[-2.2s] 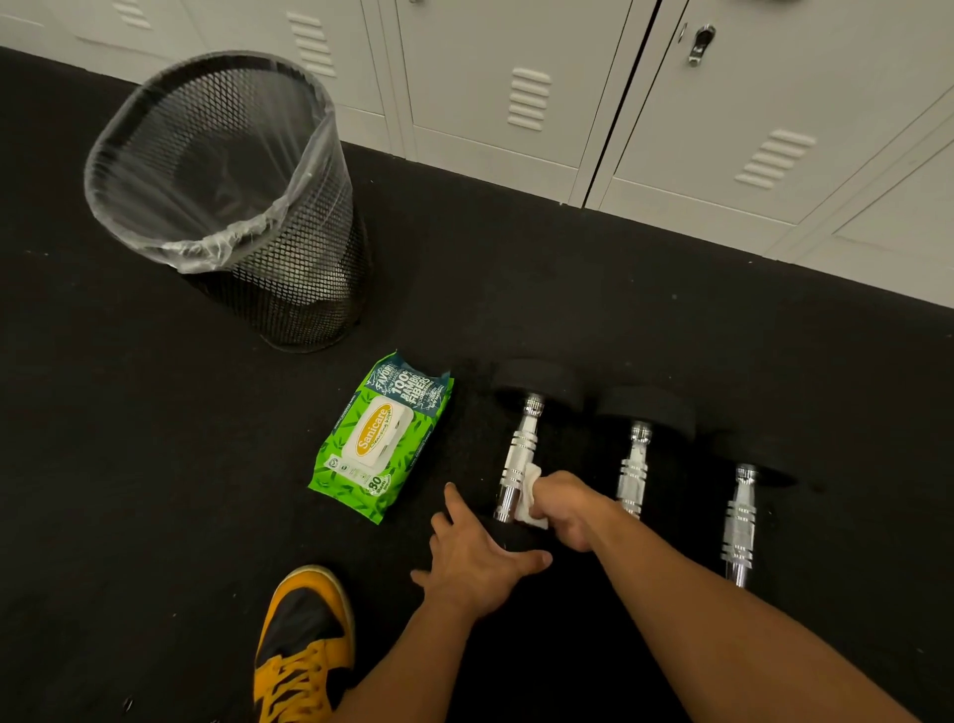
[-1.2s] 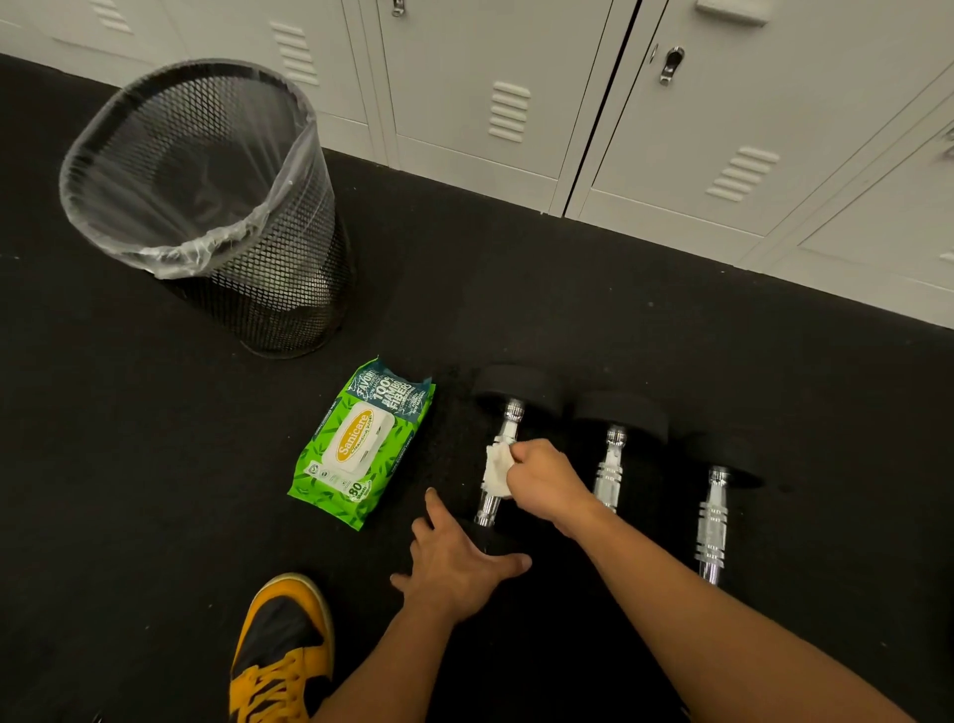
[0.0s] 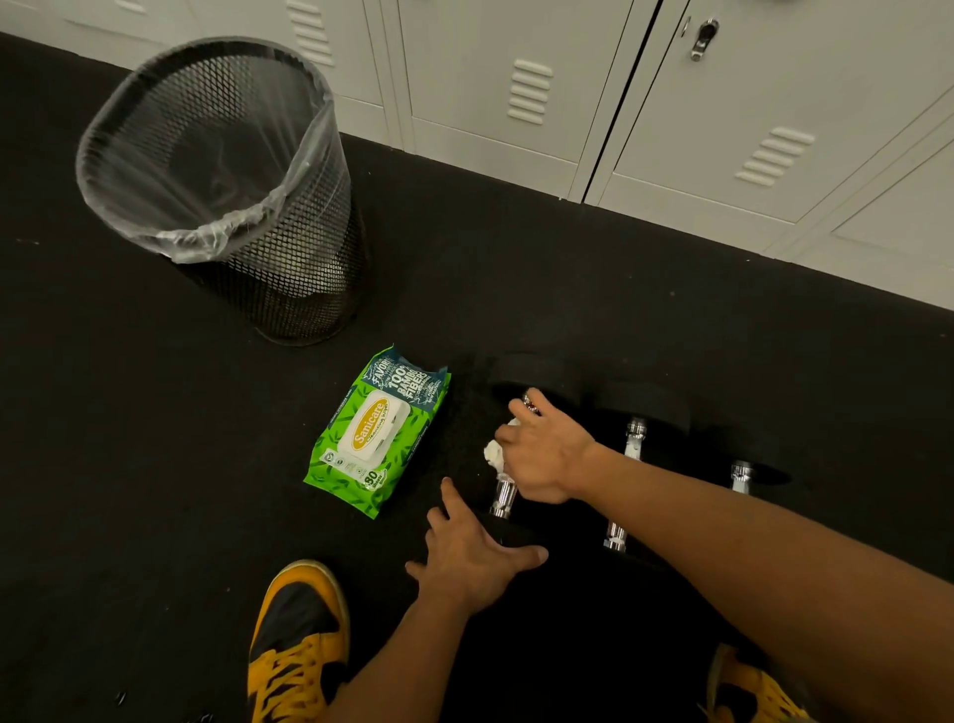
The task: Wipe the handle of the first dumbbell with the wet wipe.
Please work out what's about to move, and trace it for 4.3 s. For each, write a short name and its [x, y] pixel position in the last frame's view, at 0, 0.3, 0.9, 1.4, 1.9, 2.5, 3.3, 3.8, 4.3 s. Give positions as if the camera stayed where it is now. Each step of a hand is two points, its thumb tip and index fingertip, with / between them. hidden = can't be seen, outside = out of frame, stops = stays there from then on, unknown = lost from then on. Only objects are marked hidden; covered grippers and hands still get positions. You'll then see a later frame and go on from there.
white wet wipe: [495, 455] [501, 430] [511, 428] [515, 426] [527, 435] [539, 417] [528, 483] stops
right hand: [502, 473]/[516, 451] [511, 449]/[521, 424] [524, 453]/[500, 414] [515, 458]/[512, 423] [517, 447]/[540, 411] [527, 426]/[517, 430] [526, 473]/[508, 487] [530, 490]/[525, 499] [536, 492]/[529, 510]

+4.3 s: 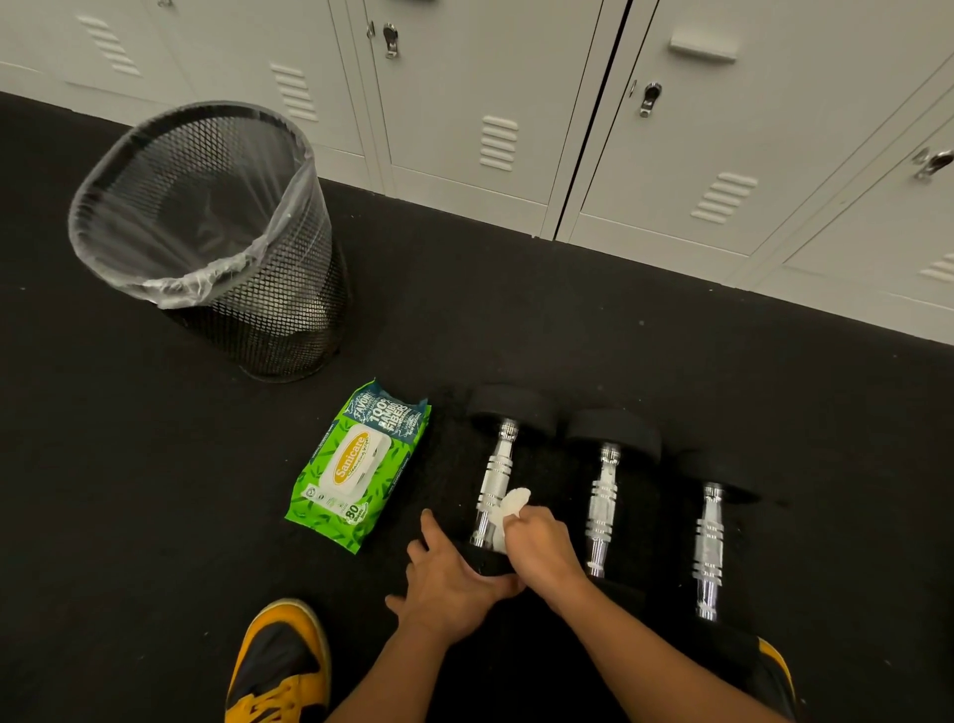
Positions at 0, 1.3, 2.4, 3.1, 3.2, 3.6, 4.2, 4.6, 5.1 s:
white wet wipe: [507, 511] [481, 520] [485, 531] [486, 477] [487, 473] [495, 444] [505, 439] [497, 431] [489, 429]
right hand: [513, 519]/[506, 537] [514, 535]/[461, 515] [513, 513]/[472, 512] [515, 487]/[475, 471] [517, 485]/[477, 466] [530, 461]/[487, 433] [518, 482]/[483, 461] [509, 474]/[492, 460] [498, 467]/[481, 454]

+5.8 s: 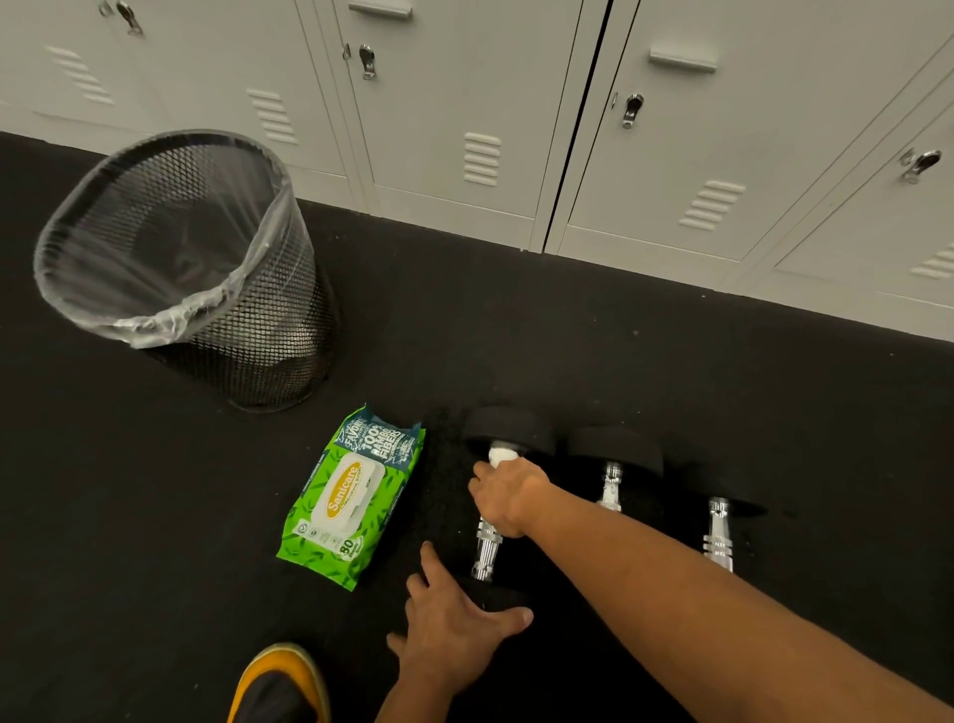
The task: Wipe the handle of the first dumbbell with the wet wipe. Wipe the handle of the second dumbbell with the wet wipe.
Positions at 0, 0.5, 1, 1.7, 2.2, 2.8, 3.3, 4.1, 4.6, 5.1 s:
white wet wipe: [502, 456] [505, 460] [502, 474] [498, 499] [482, 517] [488, 509] [476, 545] [615, 482] [652, 502] [612, 492]
left hand: [535, 609]/[416, 539] [537, 608]/[419, 538] [536, 609]/[419, 539] [537, 609]/[418, 539] [543, 610]/[420, 540] [540, 610]/[418, 540] [541, 612]/[419, 540] [543, 613]/[414, 534] [627, 666]/[568, 554] [630, 648]/[628, 583]
right hand: [498, 509]/[481, 481] [503, 519]/[482, 490] [509, 534]/[480, 507] [506, 566]/[472, 537] [490, 537]/[485, 507] [478, 508]/[501, 513] [483, 552]/[503, 545] [614, 486]/[620, 469] [650, 512]/[664, 488] [610, 500]/[622, 484]

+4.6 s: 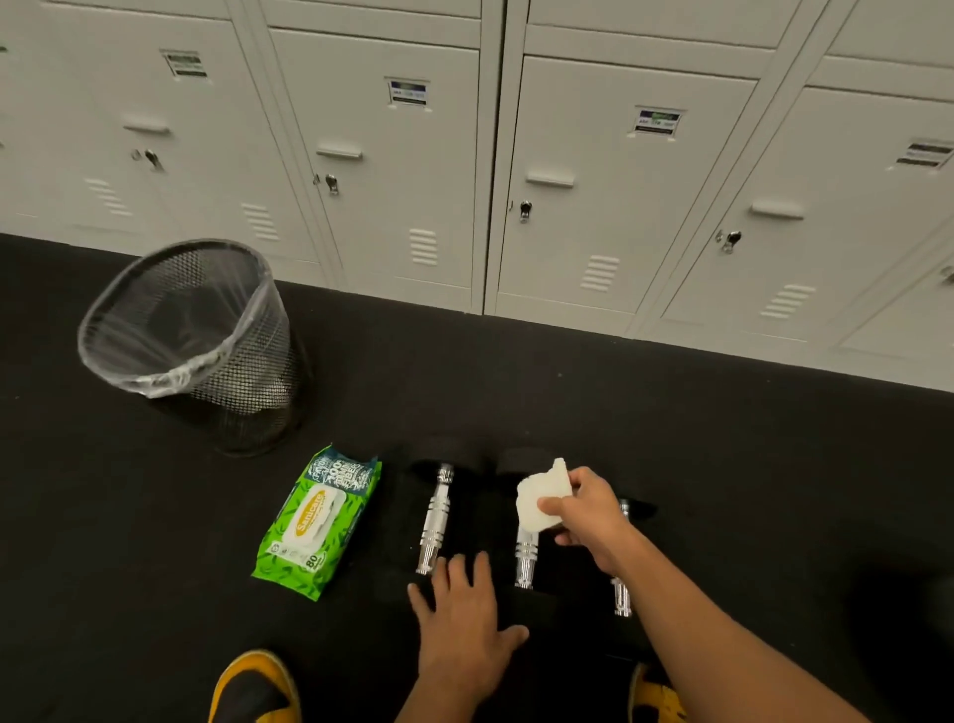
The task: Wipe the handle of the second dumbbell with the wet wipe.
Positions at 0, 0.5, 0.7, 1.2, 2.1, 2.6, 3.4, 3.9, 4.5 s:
white wet wipe: [543, 495] [527, 498] [532, 494] [543, 506] [527, 513] [527, 532] [528, 562] [560, 520] [540, 519]
left hand: [526, 624]/[483, 543] [534, 616]/[535, 565] [536, 617]/[540, 567] stops
right hand: [541, 503]/[552, 483] [524, 504]/[535, 491] [528, 499]/[547, 488] [541, 508]/[582, 504] [524, 498]/[534, 507] [522, 520]/[531, 527] [511, 572]/[528, 581] [561, 510]/[558, 524] [541, 534]/[534, 519]

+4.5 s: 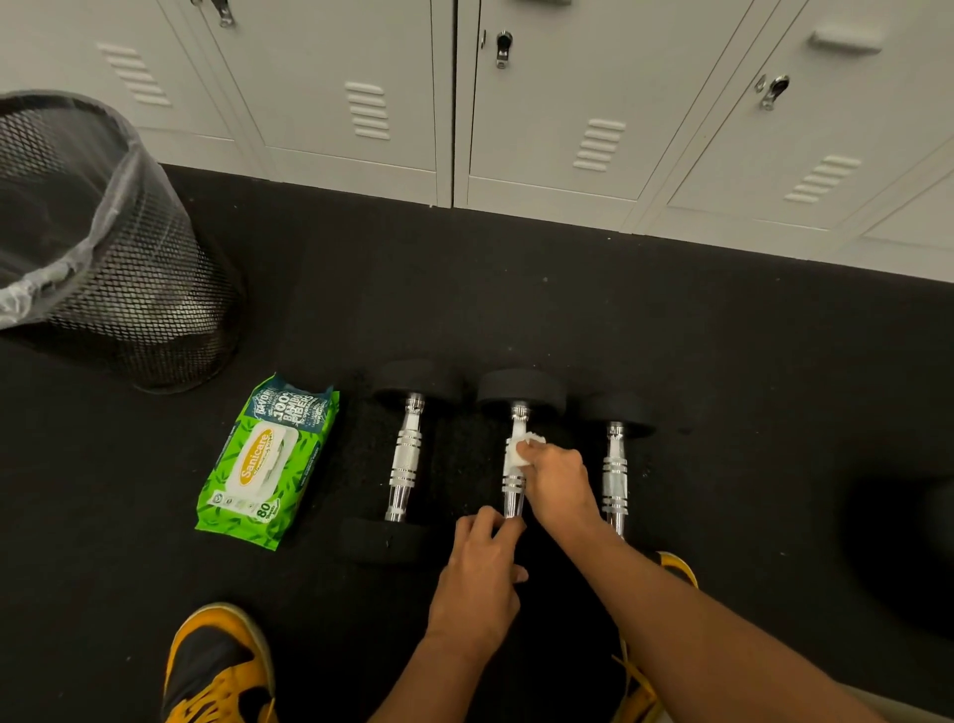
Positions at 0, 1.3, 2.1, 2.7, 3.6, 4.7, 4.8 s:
white wet wipe: [525, 449] [501, 441] [493, 485] [495, 433] [489, 455] [512, 424] [512, 431]
left hand: [528, 559]/[533, 507] [528, 561]/[533, 507] [530, 559]/[534, 512] [527, 559]/[530, 506] [520, 561]/[525, 507] [485, 557]/[492, 499] [486, 554]/[493, 497]
right hand: [527, 465]/[518, 448] [523, 475]/[494, 442] [528, 522]/[491, 507] [520, 468]/[502, 457] [505, 480]/[496, 481] [521, 431]/[522, 413] [520, 436]/[521, 421]

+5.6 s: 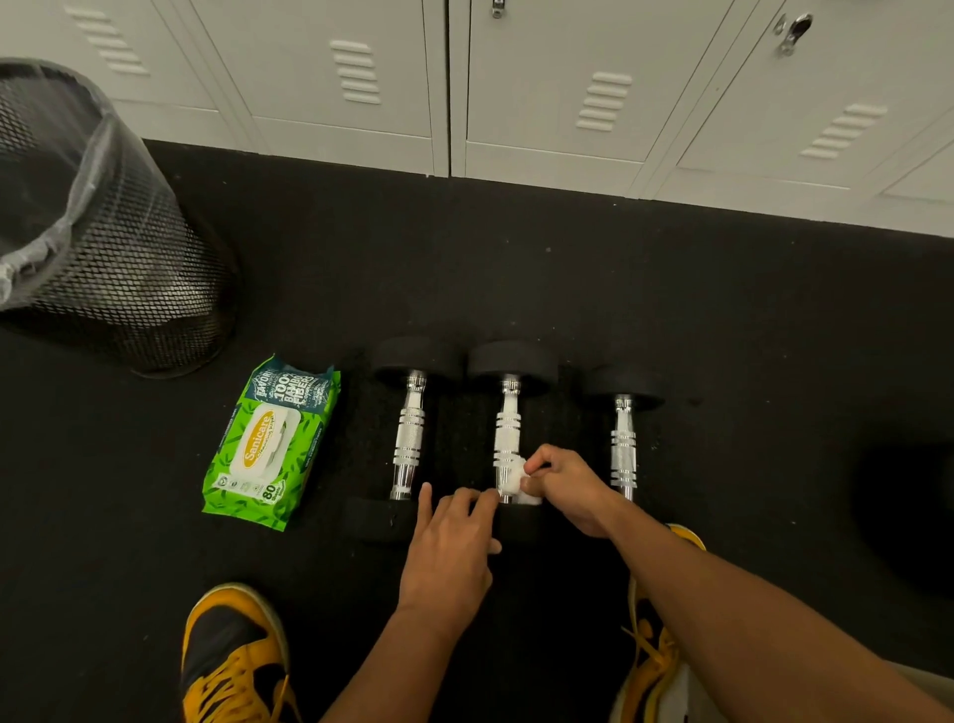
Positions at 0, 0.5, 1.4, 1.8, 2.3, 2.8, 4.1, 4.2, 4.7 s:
white wet wipe: [517, 479] [521, 406] [521, 479] [522, 484] [519, 479] [508, 474] [504, 492] [504, 491] [493, 485]
left hand: [494, 532]/[500, 480] [498, 531]/[502, 477] [497, 532]/[502, 481] [497, 531]/[502, 480] [497, 531]/[502, 479] [498, 530]/[502, 476] [522, 534]/[526, 477] [525, 536]/[526, 480] [523, 538]/[525, 486]
right hand: [520, 487]/[521, 477] [523, 406]/[522, 394] [524, 463]/[508, 465] [522, 480]/[510, 483] [526, 486]/[517, 493] [522, 474]/[522, 482] [500, 486]/[499, 492] [507, 485]/[502, 490] [501, 474]/[496, 463]

